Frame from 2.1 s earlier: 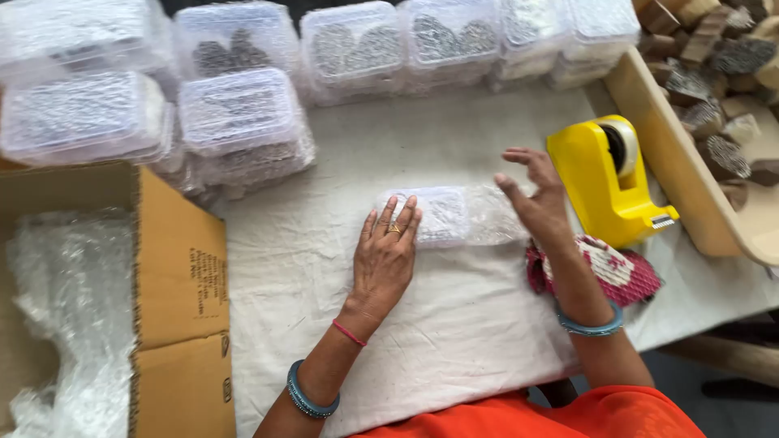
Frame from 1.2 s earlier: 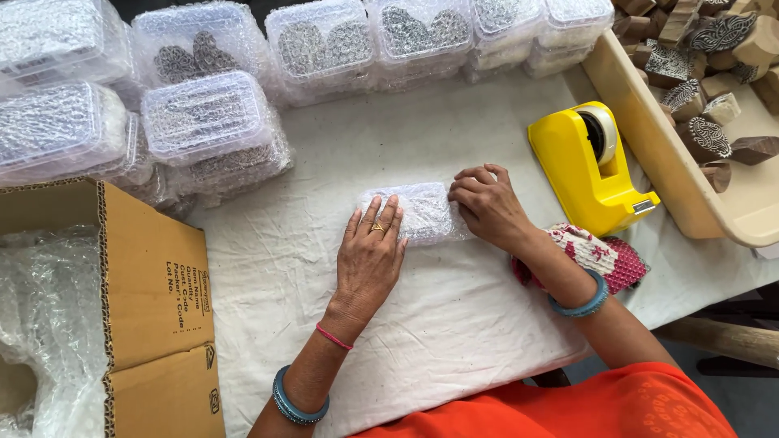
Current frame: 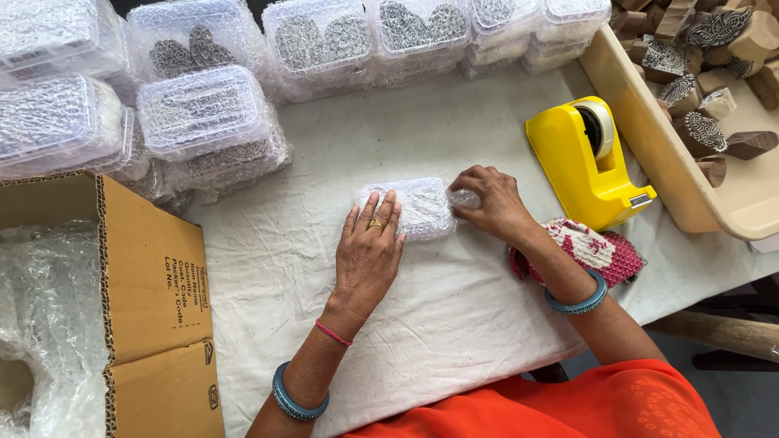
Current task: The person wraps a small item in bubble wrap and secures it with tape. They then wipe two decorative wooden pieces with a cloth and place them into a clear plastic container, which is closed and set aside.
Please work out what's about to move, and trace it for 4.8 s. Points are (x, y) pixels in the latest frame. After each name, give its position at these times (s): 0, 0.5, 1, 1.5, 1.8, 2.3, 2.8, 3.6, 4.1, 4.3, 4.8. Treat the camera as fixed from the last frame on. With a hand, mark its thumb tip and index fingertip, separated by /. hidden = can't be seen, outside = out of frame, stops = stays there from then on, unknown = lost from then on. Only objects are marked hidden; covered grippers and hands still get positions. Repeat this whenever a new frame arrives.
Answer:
left hand: (403, 236)/(397, 204) (403, 236)/(398, 204) (404, 237)/(398, 205) (404, 238)/(399, 206) (402, 238)/(401, 207) (403, 238)/(400, 207) (393, 235)/(398, 201) (415, 246)/(412, 207) (418, 248)/(408, 209) stops
right hand: (454, 213)/(454, 191) (453, 206)/(456, 202) (451, 205)/(475, 176) (460, 192)/(473, 181) (438, 189)/(448, 179) (433, 211)/(423, 194) (425, 213)/(410, 195) (422, 215)/(414, 177) (453, 201)/(440, 181) (432, 223)/(418, 201) (426, 224)/(409, 202)

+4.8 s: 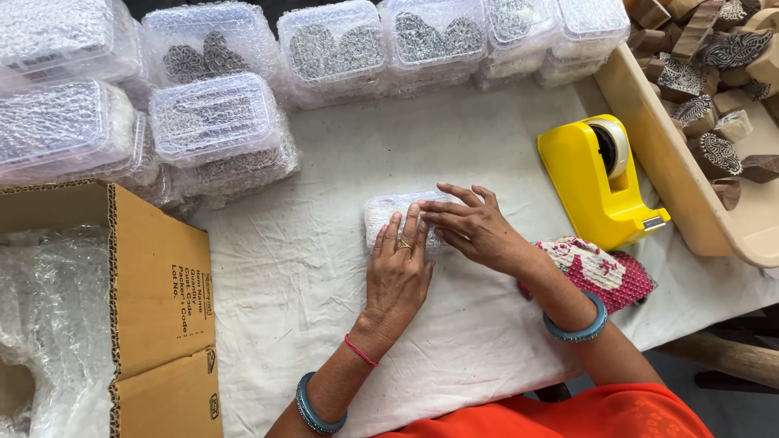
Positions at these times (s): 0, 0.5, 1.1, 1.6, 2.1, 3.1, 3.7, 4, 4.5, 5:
left hand: (430, 264)/(421, 217) (428, 262)/(421, 220) (430, 259)/(424, 218) (427, 258)/(424, 219) (423, 256)/(424, 217) (423, 250)/(423, 216) stops
right hand: (440, 235)/(423, 212) (500, 214)/(494, 191) (660, 198)/(652, 193) (644, 203)/(641, 200) (690, 241)/(681, 246) (586, 242)/(582, 242) (418, 194)/(433, 199) (416, 199)/(428, 198) (418, 199)/(433, 193) (421, 203)/(441, 191)

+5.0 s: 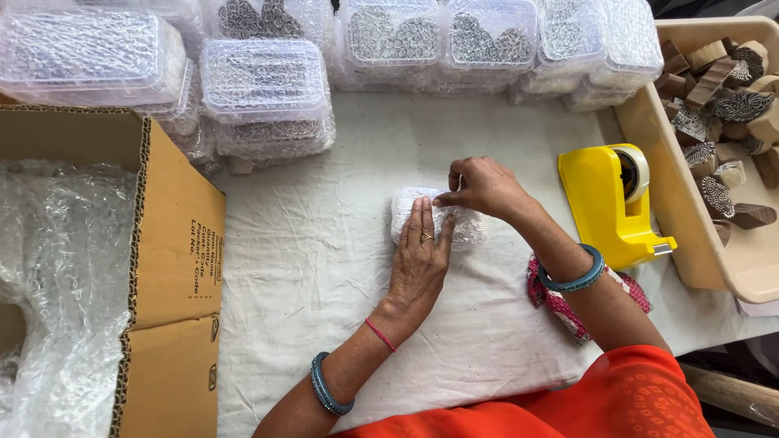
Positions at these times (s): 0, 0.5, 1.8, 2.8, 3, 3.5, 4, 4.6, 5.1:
left hand: (430, 247)/(447, 214) (424, 246)/(448, 216) (433, 257)/(433, 225) stops
right hand: (438, 202)/(458, 193) (522, 204)/(533, 201) (669, 230)/(665, 239) (600, 259)/(596, 253) (480, 230)/(485, 225) (432, 208)/(437, 206) (437, 209)/(426, 201) (428, 207)/(427, 199) (432, 210)/(443, 188)

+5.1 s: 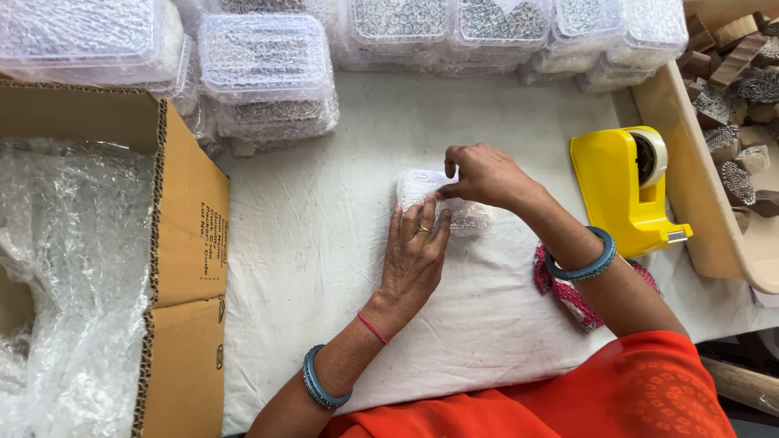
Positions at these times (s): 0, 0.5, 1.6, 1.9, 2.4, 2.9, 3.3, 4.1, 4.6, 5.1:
right hand: (441, 196)/(453, 173) (477, 199)/(490, 185) (654, 215)/(658, 206) (685, 220)/(681, 215) (668, 222)/(665, 220) (684, 253)/(678, 257) (676, 249)/(680, 251) (454, 200)/(458, 197) (451, 203)/(460, 199) (448, 205)/(469, 191)

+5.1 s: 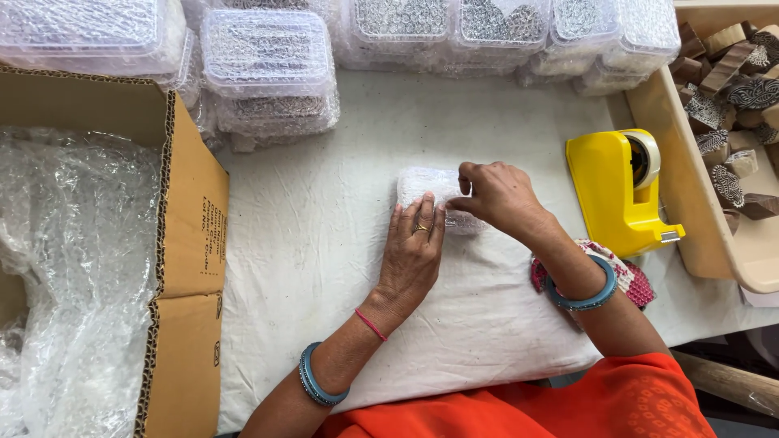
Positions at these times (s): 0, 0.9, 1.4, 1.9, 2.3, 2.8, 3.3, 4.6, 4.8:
bubble-wrapped clear plastic container: (442, 201) (441, 191) (447, 202) (447, 207) (446, 208) (441, 196) (410, 162) outside outside
left hand: (428, 235)/(439, 205) (393, 186)/(383, 172) (396, 193)/(406, 200) (402, 167)/(415, 150) (405, 167)/(405, 143) (368, 169)/(376, 152) (377, 157)/(357, 127) (357, 168)/(363, 165) (359, 172)/(364, 168)
right hand: (448, 205)/(468, 190) (480, 194)/(482, 182) (498, 223)/(489, 194) (485, 185)/(476, 156) (470, 213)/(476, 162) (459, 234)/(474, 163) (463, 158)/(443, 153) outside outside

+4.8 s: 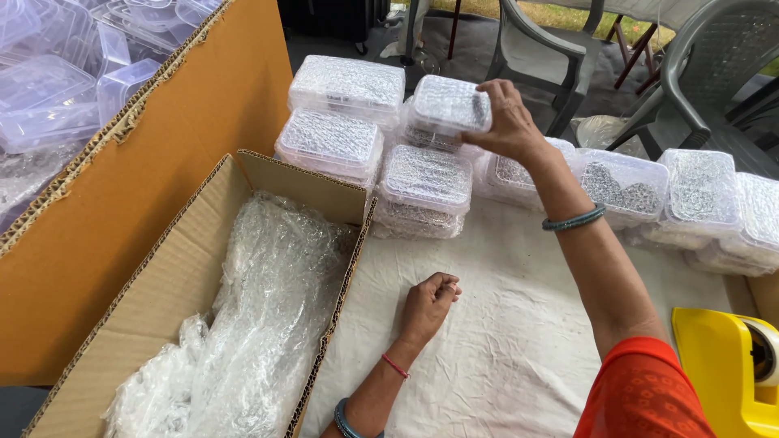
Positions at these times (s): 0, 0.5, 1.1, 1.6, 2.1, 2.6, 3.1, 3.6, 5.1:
bubble-wrapped clear plastic container: (452, 106) (451, 91) (442, 103) (443, 103) (442, 107) (439, 108) (442, 111) (439, 122) (439, 122)
left hand: (452, 284)/(456, 282) (456, 292)/(458, 289) (454, 291)/(455, 289) (453, 292)/(456, 288) (453, 290)/(456, 287) (452, 291)/(455, 289) (452, 291)/(456, 288) (452, 290)/(454, 288) (465, 294)/(466, 288)
right hand: (457, 141)/(479, 85) (453, 127)/(475, 78) (446, 146)/(464, 86) (449, 138)/(470, 83) (448, 148)/(474, 88) (443, 152)/(472, 92) (457, 156)/(462, 100) (456, 163)/(472, 96) outside

